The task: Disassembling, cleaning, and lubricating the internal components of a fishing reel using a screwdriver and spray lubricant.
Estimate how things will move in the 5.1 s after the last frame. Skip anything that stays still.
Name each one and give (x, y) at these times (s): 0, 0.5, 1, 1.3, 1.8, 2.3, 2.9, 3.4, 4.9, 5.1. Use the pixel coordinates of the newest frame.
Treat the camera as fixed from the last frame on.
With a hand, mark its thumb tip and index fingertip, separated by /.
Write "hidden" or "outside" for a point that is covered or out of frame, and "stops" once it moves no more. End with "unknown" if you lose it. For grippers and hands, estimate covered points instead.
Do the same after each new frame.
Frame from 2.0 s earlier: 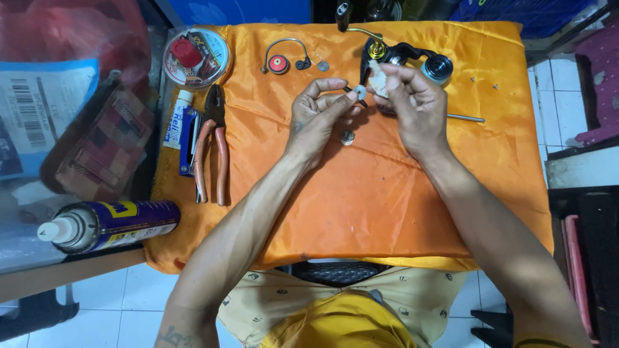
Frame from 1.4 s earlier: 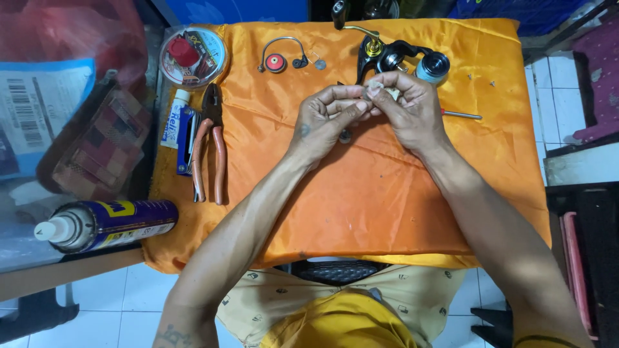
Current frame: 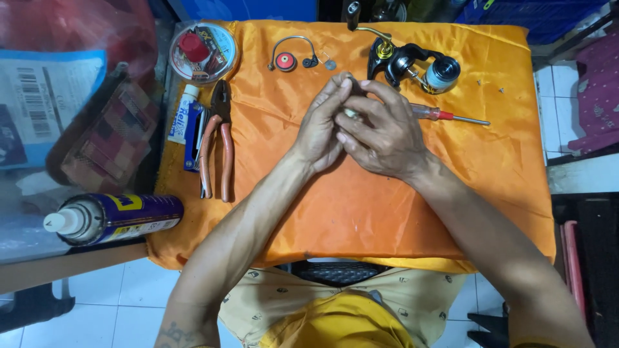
small round silver reel part: (353, 85) (369, 99) (367, 95) (364, 98) (351, 84) (353, 86) (358, 92) stops
crumpled white tissue: (350, 114) (335, 108) (333, 107) (335, 108) (323, 100) (324, 104) (329, 107) stops
screwdriver with clear and red handle: (439, 115) (439, 115) (439, 115) (439, 115) (438, 109) (427, 80) (430, 99) (421, 127) (416, 138) (417, 138)
left hand: (347, 85)/(350, 84) (365, 106)/(364, 92) (364, 102)/(361, 82) (366, 101)/(368, 87) (352, 86)/(350, 65) (353, 90)/(353, 84) (358, 98)/(361, 78) (363, 103)/(365, 80) stops
right hand: (337, 130)/(334, 117) (374, 100)/(372, 88) (370, 101)/(371, 82) (369, 104)/(368, 84) (453, 119)/(457, 111) (427, 110)/(432, 112) (386, 90)/(377, 84) (371, 105)/(380, 100) (372, 110)/(378, 108) (373, 112)/(379, 109)

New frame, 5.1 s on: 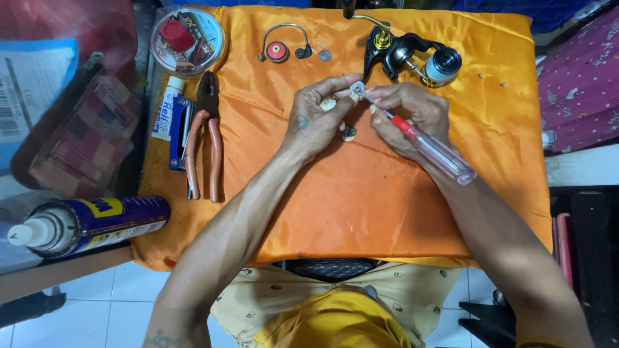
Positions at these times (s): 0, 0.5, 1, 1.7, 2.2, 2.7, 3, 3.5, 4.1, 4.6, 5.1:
small round silver reel part: (358, 88) (357, 90) (356, 87) (352, 82) (345, 78) (352, 78) (356, 86) stops
crumpled white tissue: (328, 104) (328, 106) (327, 104) (324, 98) (315, 96) (323, 96) stops
screwdriver with clear and red handle: (416, 136) (414, 135) (443, 123) (439, 85) (438, 125) (430, 135) stops
blue and yellow lubricant spray can: (95, 222) (95, 222) (95, 222) (95, 222) (95, 222) (95, 222) (86, 238) (348, 109) (403, 123) stops
left hand: (356, 98)/(360, 75) (356, 98)/(359, 76) (356, 95)/(357, 73) (354, 82)/(357, 73) (345, 79)/(348, 67) (354, 83)/(358, 68) (358, 90)/(361, 73) (349, 94)/(351, 76) (352, 85)/(358, 68) stops
right hand: (370, 108)/(376, 105) (369, 110)/(375, 105) (394, 92)/(396, 92) (409, 81)/(427, 86) (414, 132)/(431, 117) (143, 271)/(94, 208) (83, 281)/(35, 230) (318, 156)/(302, 67) (372, 126)/(356, 81) (373, 125)/(362, 81) (374, 125)/(362, 81)

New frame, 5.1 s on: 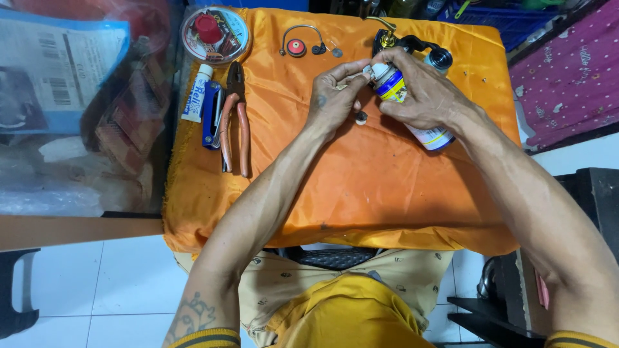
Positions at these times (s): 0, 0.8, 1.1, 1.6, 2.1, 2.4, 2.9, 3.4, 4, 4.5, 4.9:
screwdriver with clear and red handle: (433, 112) (433, 112) (433, 112) (433, 112) (433, 112) (433, 112) (433, 112) (433, 112) (435, 112) (434, 98) (434, 68)
blue and yellow lubricant spray can: (410, 105) (408, 104) (400, 101) (410, 106) (412, 90) (281, 111) (158, 211) (146, 210) (151, 207) stops
right hand: (388, 104)/(377, 67) (386, 105)/(375, 66) (387, 104)/(374, 64) (389, 105)/(378, 65) (383, 88)/(379, 35) (248, 141)/(284, 33) (135, 249)/(112, 194) (139, 253)/(101, 181) (432, 125)/(436, 109) (451, 114)/(451, 111) (389, 66)/(388, 61)

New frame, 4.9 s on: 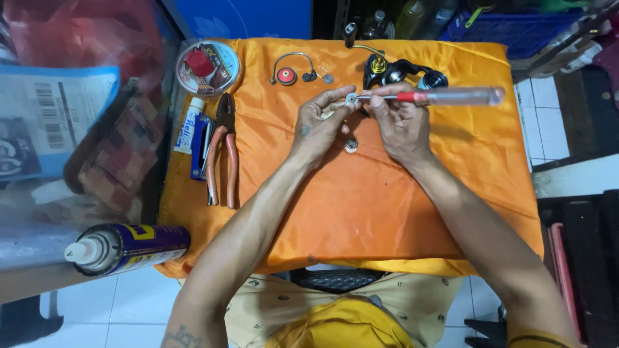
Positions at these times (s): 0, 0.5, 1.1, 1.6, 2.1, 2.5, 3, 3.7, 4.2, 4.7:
screwdriver with clear and red handle: (421, 98) (421, 109) (417, 125) (415, 136) stops
right hand: (374, 96)/(374, 90) (369, 105)/(376, 97) (367, 110)/(373, 105) (368, 117)/(372, 108) stops

